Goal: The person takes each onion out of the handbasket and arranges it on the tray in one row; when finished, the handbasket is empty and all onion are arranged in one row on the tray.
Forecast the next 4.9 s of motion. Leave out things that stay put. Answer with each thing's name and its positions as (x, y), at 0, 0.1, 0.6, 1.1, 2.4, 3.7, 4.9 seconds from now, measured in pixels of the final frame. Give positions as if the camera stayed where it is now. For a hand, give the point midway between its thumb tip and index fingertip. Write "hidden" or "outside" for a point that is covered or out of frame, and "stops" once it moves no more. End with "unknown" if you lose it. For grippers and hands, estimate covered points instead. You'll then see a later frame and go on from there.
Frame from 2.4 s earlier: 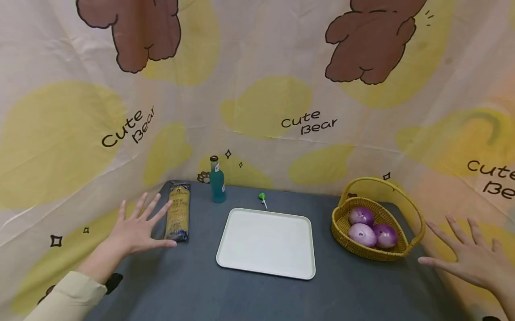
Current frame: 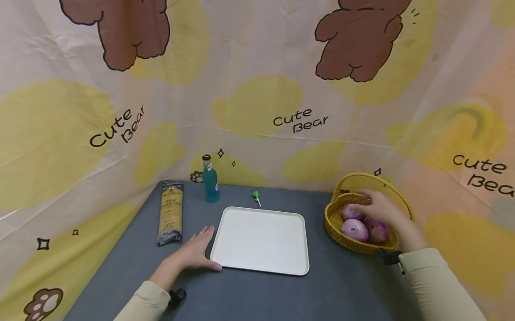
purple onion: (352, 213) (352, 213) (352, 213) (352, 212) (349, 201) (326, 201) (269, 208)
right hand: (349, 199) (347, 198) (348, 200) (347, 210) (342, 196) (320, 194) (264, 204)

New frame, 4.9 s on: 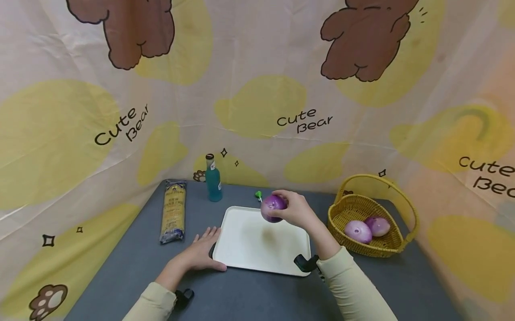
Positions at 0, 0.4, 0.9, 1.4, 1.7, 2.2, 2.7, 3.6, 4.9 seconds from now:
purple onion: (273, 209) (261, 212) (245, 217) (237, 222) stops
right hand: (267, 204) (255, 206) (238, 212) (230, 217) (227, 221) (234, 212) (253, 204) (290, 193) (338, 191)

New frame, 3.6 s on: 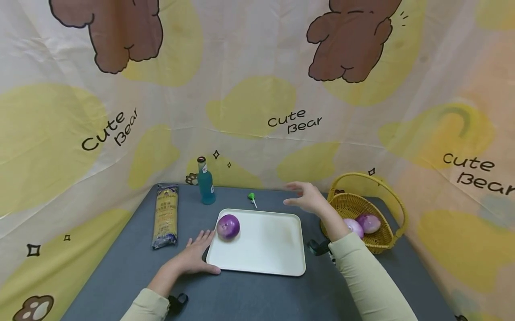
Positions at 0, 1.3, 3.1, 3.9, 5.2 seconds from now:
purple onion: (369, 223) (369, 223) (357, 206) (326, 200) (286, 205)
right hand: (282, 194) (329, 190) (350, 205) (319, 196) (281, 200)

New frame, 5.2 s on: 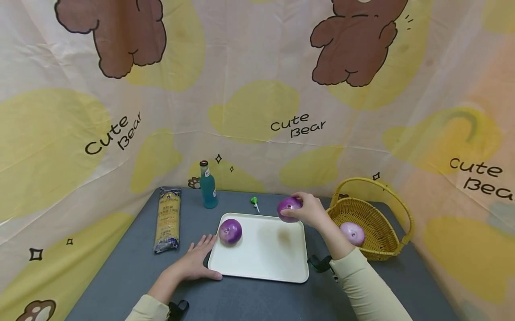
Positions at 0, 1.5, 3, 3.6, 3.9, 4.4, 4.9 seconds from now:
purple onion: (289, 210) (259, 233) stops
pale purple onion: (351, 235) (351, 235) (351, 235) (351, 235) (351, 235) (351, 234) (349, 222)
right hand: (284, 204) (253, 229) (304, 202) (334, 207) (343, 214) (343, 225) (343, 214)

